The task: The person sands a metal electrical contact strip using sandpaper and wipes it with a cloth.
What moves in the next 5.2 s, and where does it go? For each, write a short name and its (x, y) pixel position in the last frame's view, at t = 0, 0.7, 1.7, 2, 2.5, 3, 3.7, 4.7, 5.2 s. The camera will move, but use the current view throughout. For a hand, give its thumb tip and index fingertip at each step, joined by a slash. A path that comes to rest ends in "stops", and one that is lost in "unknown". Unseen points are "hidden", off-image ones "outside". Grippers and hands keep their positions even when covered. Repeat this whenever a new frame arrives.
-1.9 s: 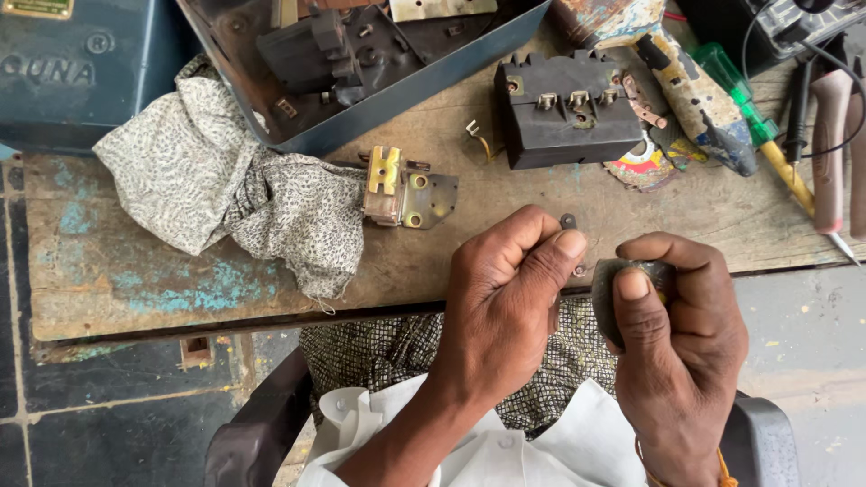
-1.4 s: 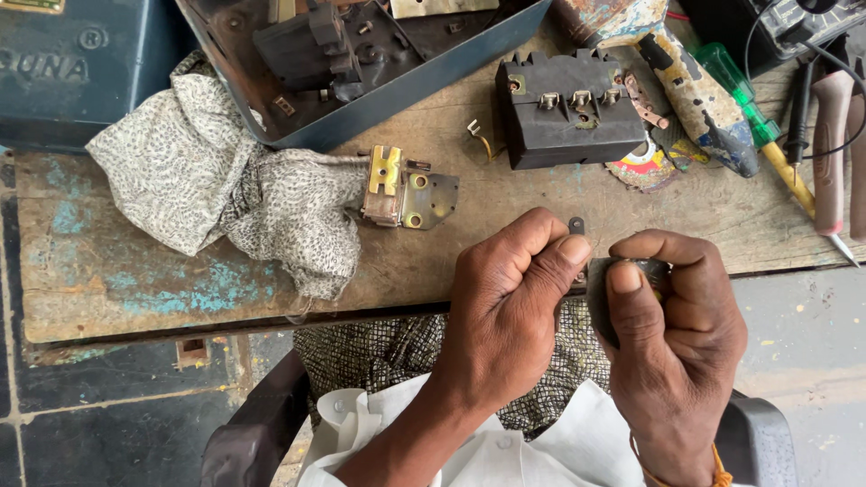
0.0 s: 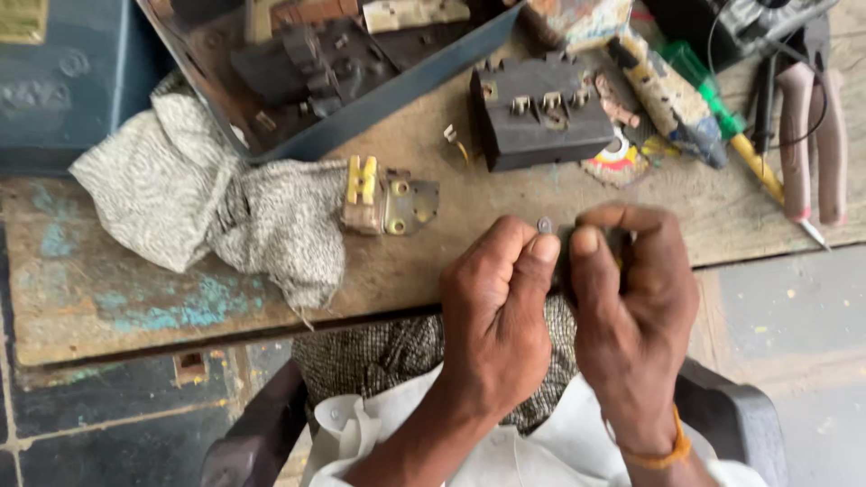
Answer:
small metal contact strip: (545, 233) (544, 229) (589, 242) (602, 245) (598, 230) hidden hidden hidden (616, 260)
dark piece of abrasive sanding disc: (589, 264) (586, 274) (605, 277) (625, 266) (686, 256) (601, 261) (600, 250) (618, 260) (624, 302)
left hand: (546, 235)/(535, 273) (547, 234)/(531, 275) (583, 257)/(570, 284) (576, 248)/(594, 269) (566, 243)/(571, 271) (568, 241)/(569, 270) (562, 249)/(560, 274) (581, 266)/(569, 284) (583, 259)/(578, 283)
right hand: (589, 244)/(593, 232) (589, 251)/(595, 249) (599, 245)/(578, 232) (637, 217)/(618, 212) (697, 235)/(698, 205) (610, 233)/(619, 221) (621, 234)/(634, 238) (618, 240)/(644, 238) (614, 284)/(636, 274)

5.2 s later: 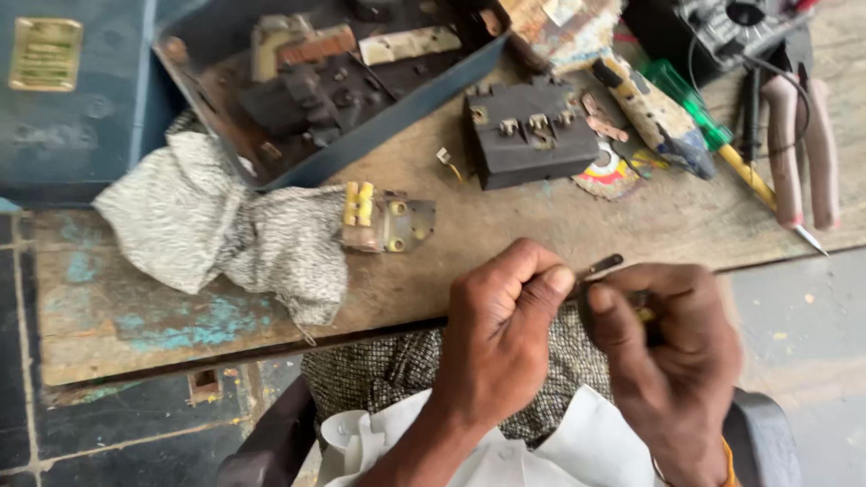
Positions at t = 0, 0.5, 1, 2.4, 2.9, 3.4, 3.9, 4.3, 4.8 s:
small metal contact strip: (597, 268) (575, 276) hidden hidden hidden (577, 263) (575, 268) hidden hidden
dark piece of abrasive sanding disc: (609, 308) (609, 286) (610, 286) (614, 278) (612, 274) (660, 280) (619, 282) (609, 283) (608, 281)
left hand: (566, 268)/(563, 292) (564, 273)/(566, 297) (573, 271)/(573, 289) (575, 262)/(564, 286) (568, 268)/(566, 287) (551, 258)/(556, 282) stops
right hand: (599, 291)/(619, 280) (609, 262)/(602, 242) (604, 264)/(607, 250) (602, 250)/(608, 250) (600, 244)/(610, 239) (658, 264)/(675, 239) (614, 262)/(607, 245) (575, 272)/(601, 253) (572, 263)/(596, 250)

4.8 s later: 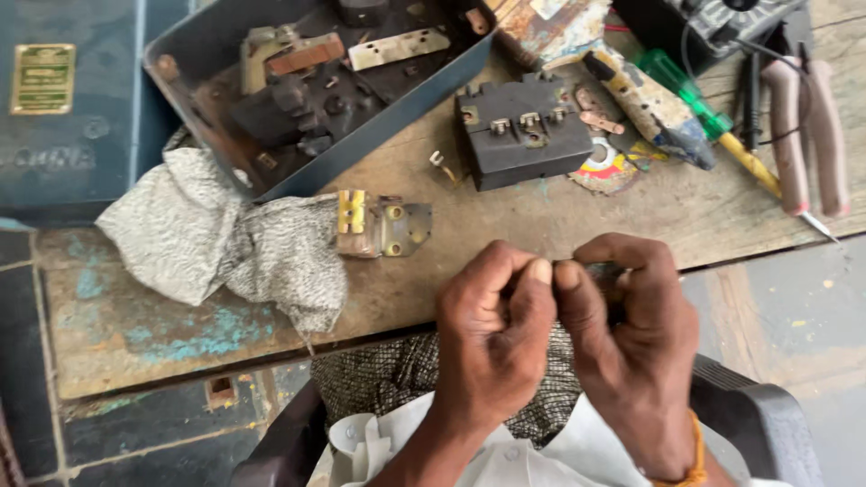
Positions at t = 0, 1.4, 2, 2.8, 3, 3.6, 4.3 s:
small metal contact strip: hidden (556, 274) (536, 245) (531, 236) (532, 235) (527, 233) (522, 231)
dark piece of abrasive sanding disc: (601, 284) (608, 296) (628, 216) (553, 231) (557, 234) (544, 244) (533, 232)
left hand: (544, 265)/(546, 289) (541, 262)/(528, 283) (513, 301)/(522, 248) (515, 311)/(510, 246) (510, 309)/(513, 239) (513, 305)/(508, 251) (513, 309)/(512, 251)
right hand: (563, 267)/(588, 253) (584, 278)/(571, 269) (622, 212)/(633, 168) (560, 219)/(563, 204) (568, 226)/(570, 210) (554, 227)/(555, 215) (538, 208)/(540, 193)

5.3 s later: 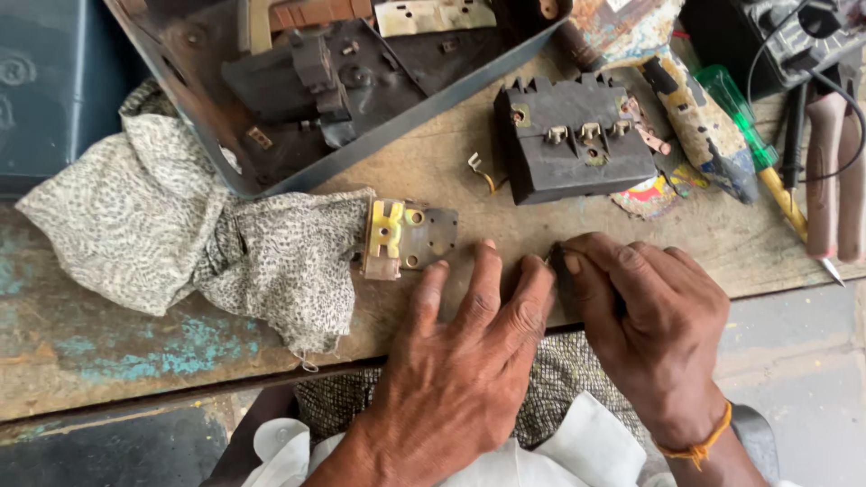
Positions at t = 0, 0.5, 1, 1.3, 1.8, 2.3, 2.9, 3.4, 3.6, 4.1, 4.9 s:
small metal contact strip: (547, 258) (548, 264) (548, 264) (545, 267) (549, 268) (552, 271) (563, 301) (578, 299) (575, 299) (566, 293) hidden
dark piece of abrasive sanding disc: (562, 273) (563, 262) (564, 271) (564, 259) (569, 261) (664, 279) (647, 309) (625, 302) (604, 301) (592, 308) (577, 314)
left hand: (528, 353)/(536, 283) (527, 354)/(536, 285) (529, 349)/(539, 284) (525, 352)/(534, 287) (524, 357)/(536, 287) (540, 347)/(550, 283) (551, 308)/(573, 252) (549, 298)/(565, 271) (549, 312)/(567, 280) (556, 300)/(561, 286) (546, 301)/(551, 297)
right hand: (570, 257)/(578, 240) (573, 238)/(576, 230) (574, 250)/(577, 236) (575, 240)/(579, 223) (577, 240)/(585, 226) (687, 264)/(679, 234) (650, 322)/(663, 269) (628, 315)/(654, 272) (602, 311)/(633, 269) (586, 314)/(605, 266) (554, 348)/(588, 275)

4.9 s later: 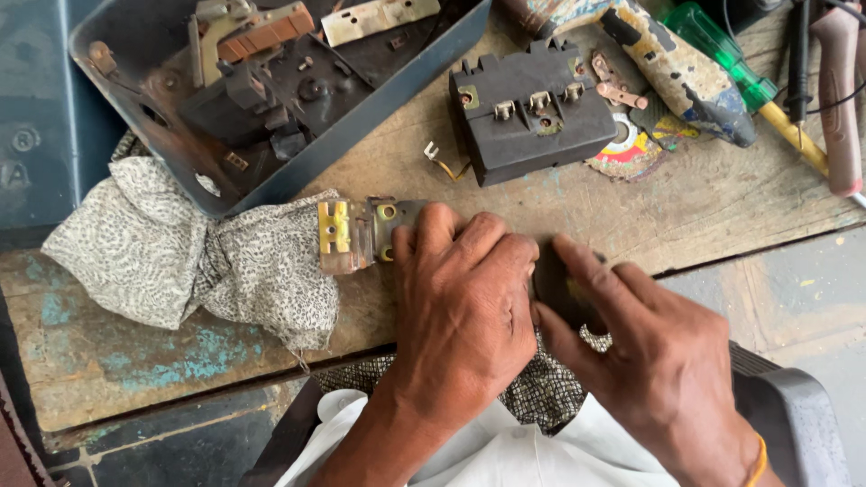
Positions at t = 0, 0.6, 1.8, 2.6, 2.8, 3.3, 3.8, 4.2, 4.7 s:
dark piece of abrasive sanding disc: (564, 281) (564, 281) (560, 293) (562, 300) (563, 303) (563, 304) (560, 293) stops
right hand: (547, 319)/(569, 241) (546, 318)/(570, 236) (539, 326)/(564, 255) (545, 328)/(565, 256) (543, 330)/(564, 259) (540, 332)/(566, 260) (541, 329)/(562, 251) stops

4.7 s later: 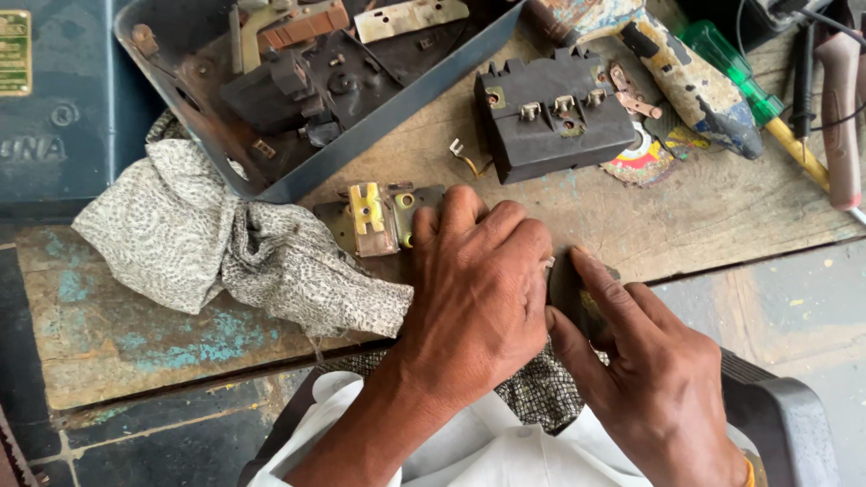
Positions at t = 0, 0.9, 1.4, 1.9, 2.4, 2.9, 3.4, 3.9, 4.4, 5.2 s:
small metal contact strip: (547, 262) (547, 257) hidden hidden hidden hidden (569, 244) (570, 253) (566, 269) hidden
dark piece of abrasive sanding disc: (578, 291) (575, 290) (574, 285) (581, 277) (576, 285) (577, 282) (658, 271) (658, 266) (626, 279) (607, 272)
left hand: (540, 269)/(535, 267) (537, 270)/(534, 260) (537, 267)/(530, 266) (544, 266)/(537, 263) (539, 270)/(533, 270) (542, 270)/(538, 266) (547, 269)/(537, 265) (546, 284)/(550, 262) (564, 281)/(563, 232) (535, 280)/(555, 257)
right hand: (555, 319)/(582, 246) (555, 319)/(578, 247) (550, 318)/(578, 243) (558, 308)/(588, 239) (547, 318)/(578, 242) (554, 310)/(582, 239) (624, 290)/(687, 220) (630, 288)/(698, 220) (603, 313)/(658, 237) (593, 287)/(628, 225)

